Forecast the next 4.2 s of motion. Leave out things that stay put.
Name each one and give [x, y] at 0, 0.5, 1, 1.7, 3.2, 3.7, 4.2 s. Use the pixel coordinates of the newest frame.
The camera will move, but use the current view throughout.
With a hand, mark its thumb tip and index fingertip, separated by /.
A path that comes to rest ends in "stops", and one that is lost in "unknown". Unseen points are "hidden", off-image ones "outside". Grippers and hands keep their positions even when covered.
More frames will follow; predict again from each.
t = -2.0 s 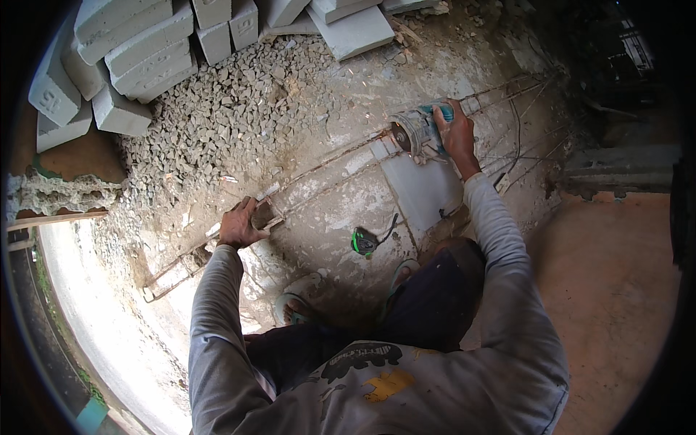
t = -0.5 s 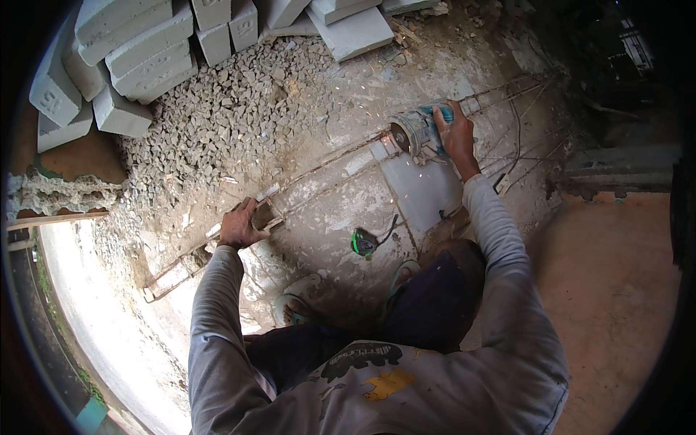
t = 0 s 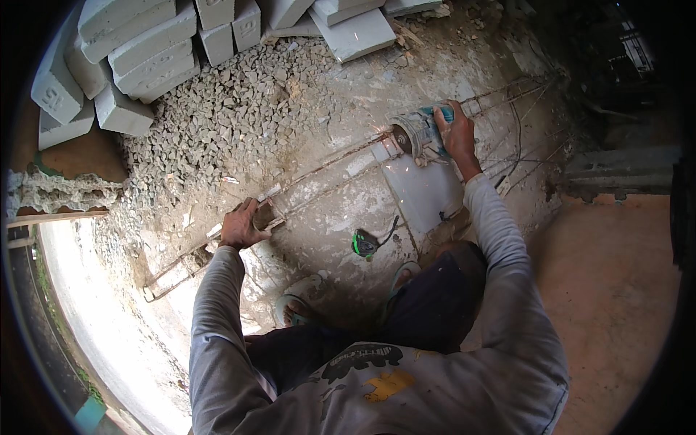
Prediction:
teal angle grinder: [423, 132] [423, 132] [423, 134] [422, 129] [414, 115] stops
right hand: [435, 109]/[446, 103] [434, 109]/[444, 102] [435, 111]/[445, 105] [434, 103]/[442, 96] [427, 92]/[436, 85] stops

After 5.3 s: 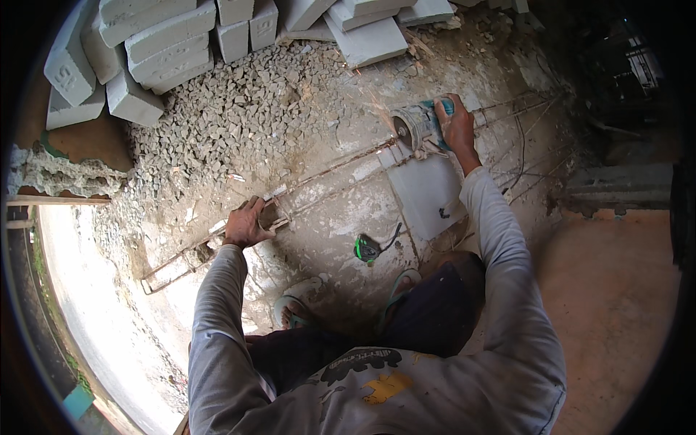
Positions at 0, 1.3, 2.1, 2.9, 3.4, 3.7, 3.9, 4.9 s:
teal angle grinder: [422, 126] [552, 200] [546, 233] [511, 228] [523, 236] stops
short rebar cage section: [272, 211] [275, 212] [261, 214] [252, 214] [266, 213] [245, 217] [189, 86] [120, 119]
left hand: [271, 234]/[262, 205] [265, 229]/[255, 199] [254, 231]/[246, 199] [241, 233]/[228, 194] [256, 234]/[245, 207] [237, 244]/[222, 215] [182, 188]/[148, 152] [101, 83]/[79, 84]
right hand: [436, 102]/[445, 97] [567, 200]/[556, 201] [555, 248]/[548, 241] [495, 246]/[495, 248] [510, 246]/[511, 248] [497, 213]/[499, 213] [479, 203]/[481, 203] [461, 231]/[461, 233]

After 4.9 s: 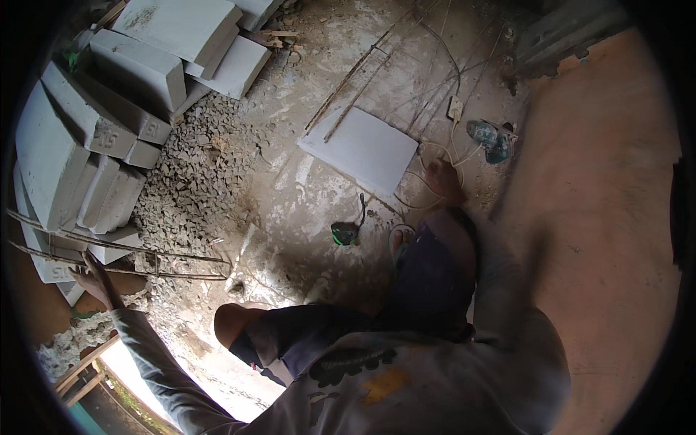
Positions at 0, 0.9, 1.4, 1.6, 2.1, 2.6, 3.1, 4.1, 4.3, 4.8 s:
short rebar cage section: [114, 259] [103, 251] [91, 245] stops
long rebar cage section: [380, 51] [365, 31] [333, 48] [326, 47] [347, 29] [335, 32] outside [375, 37] [348, 49] [340, 142]
left hand: [85, 249]/[72, 260] [172, 261]/[160, 247] [291, 69]/[275, 74] [274, 78]/[268, 79] [278, 61]/[272, 63] [307, 42]/[301, 43] outside [332, 87]/[324, 87] [261, 160]/[258, 158] [258, 245]/[253, 246]
right hand: [429, 165]/[432, 165] [362, 41]/[361, 43] [284, 98]/[272, 108] [385, 109]/[388, 102] [408, 115]/[403, 118] [396, 118]/[392, 125] [417, 124]/[418, 129] [385, 25]/[383, 26] [334, 68]/[333, 65] [335, 160]/[331, 160]

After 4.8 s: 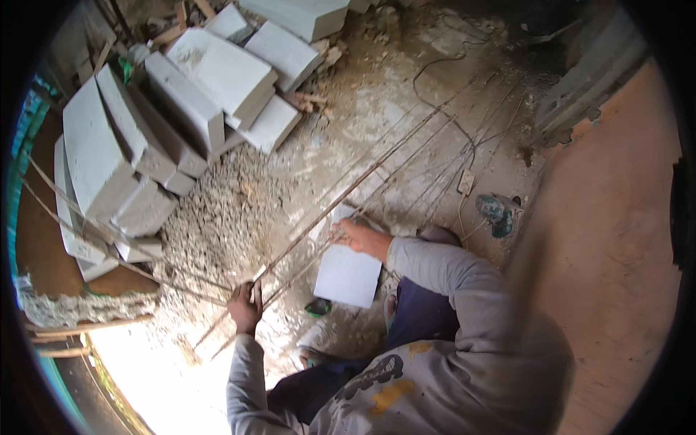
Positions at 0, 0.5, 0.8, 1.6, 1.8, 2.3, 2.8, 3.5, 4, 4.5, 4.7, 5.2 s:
long rebar cage section: [353, 201] [342, 207] [337, 201] [341, 217] [343, 212] [340, 216] [341, 202] [360, 183] [354, 188] [357, 187] [357, 187] [352, 202]
flat white broken block: [350, 268] [365, 253] [335, 220] [335, 220] [335, 220] [335, 220] [330, 216] [358, 200] [358, 200] [358, 200] [358, 200] [349, 197]
green and black tape measure: [318, 308] [318, 308] [318, 308] [330, 270] [331, 270] [332, 298] [335, 308] [339, 320] stops
left hand: [264, 276]/[259, 276] [273, 266]/[271, 265] [257, 257]/[256, 259] [275, 260]/[277, 266] [290, 265]/[276, 249] [285, 273]/[278, 249] [269, 272]/[264, 243] [270, 276]/[263, 248] [268, 275]/[253, 249] [316, 289]/[297, 276] [288, 271]/[269, 248] [280, 286]/[265, 262]
right hand: [348, 217]/[345, 215] [385, 249]/[403, 254] [373, 202]/[384, 193] [349, 292]/[339, 269] [352, 280]/[339, 261] [353, 309]/[333, 289] [325, 268]/[313, 247] [424, 221]/[427, 225] [495, 248]/[498, 239] [415, 183]/[413, 165] [398, 170]/[389, 159] [372, 213]/[367, 205]

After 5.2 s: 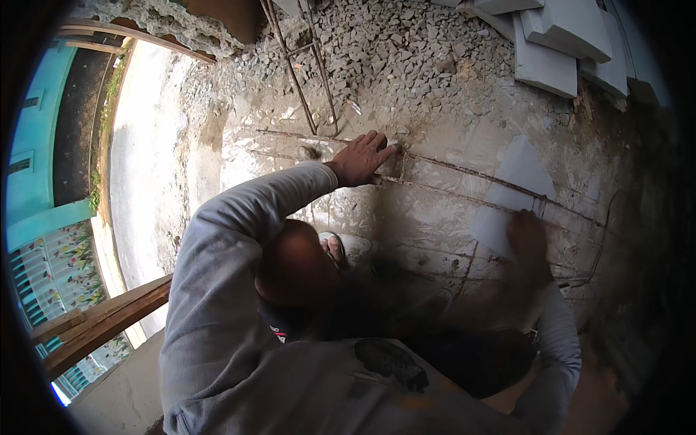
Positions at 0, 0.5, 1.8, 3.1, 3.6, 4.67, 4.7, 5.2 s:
green and black tape measure: [383, 268] [379, 268] [426, 193] [521, 224] [565, 231] [585, 241] [576, 229] [583, 241]
left hand: [377, 183]/[393, 149] [367, 181]/[386, 147] [245, 149]/[244, 142] [251, 156]/[250, 149] [271, 152]/[274, 147] [305, 149]/[306, 138] [319, 150]/[321, 139] [436, 189]/[419, 182]
right hand: [508, 228]/[513, 218] [374, 278]/[377, 249] [424, 211]/[416, 181] [515, 234]/[515, 208] [562, 235]/[561, 214] [577, 235]/[575, 222] stops

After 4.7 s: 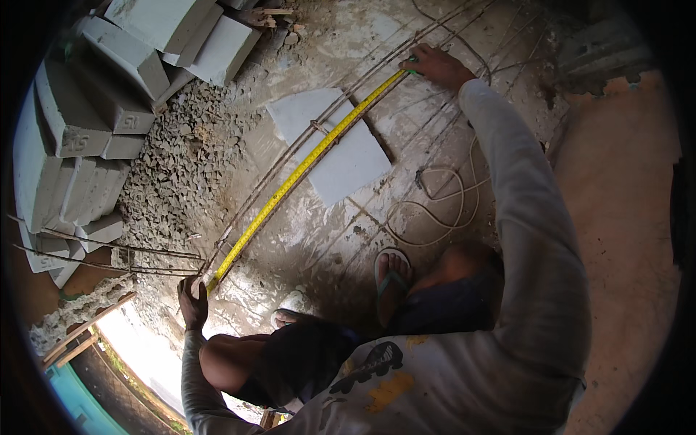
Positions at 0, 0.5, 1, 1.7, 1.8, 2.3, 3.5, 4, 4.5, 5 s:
long rebar cage section: [315, 136] [315, 136] [315, 136] [315, 136] [315, 136] [315, 136] [306, 150] stops
green and black tape measure: [412, 65] [414, 66] [394, 77] [384, 89] [383, 88] [390, 172] [341, 256] stops
left hand: [203, 283]/[198, 277] [259, 223]/[258, 228] [237, 242]/[238, 244] [235, 252]/[237, 251] [236, 251]/[237, 250] [202, 294]/[202, 290] [267, 237]/[245, 195] [256, 237]/[242, 194] stops
right hand: [416, 68]/[402, 65] [415, 70]/[401, 67] [406, 83]/[380, 78] [395, 95]/[373, 90] [395, 96]/[372, 90] [396, 194]/[380, 164] [332, 218]/[350, 170] [317, 209]/[317, 170] [333, 208]/[317, 185] [351, 194]/[351, 164]

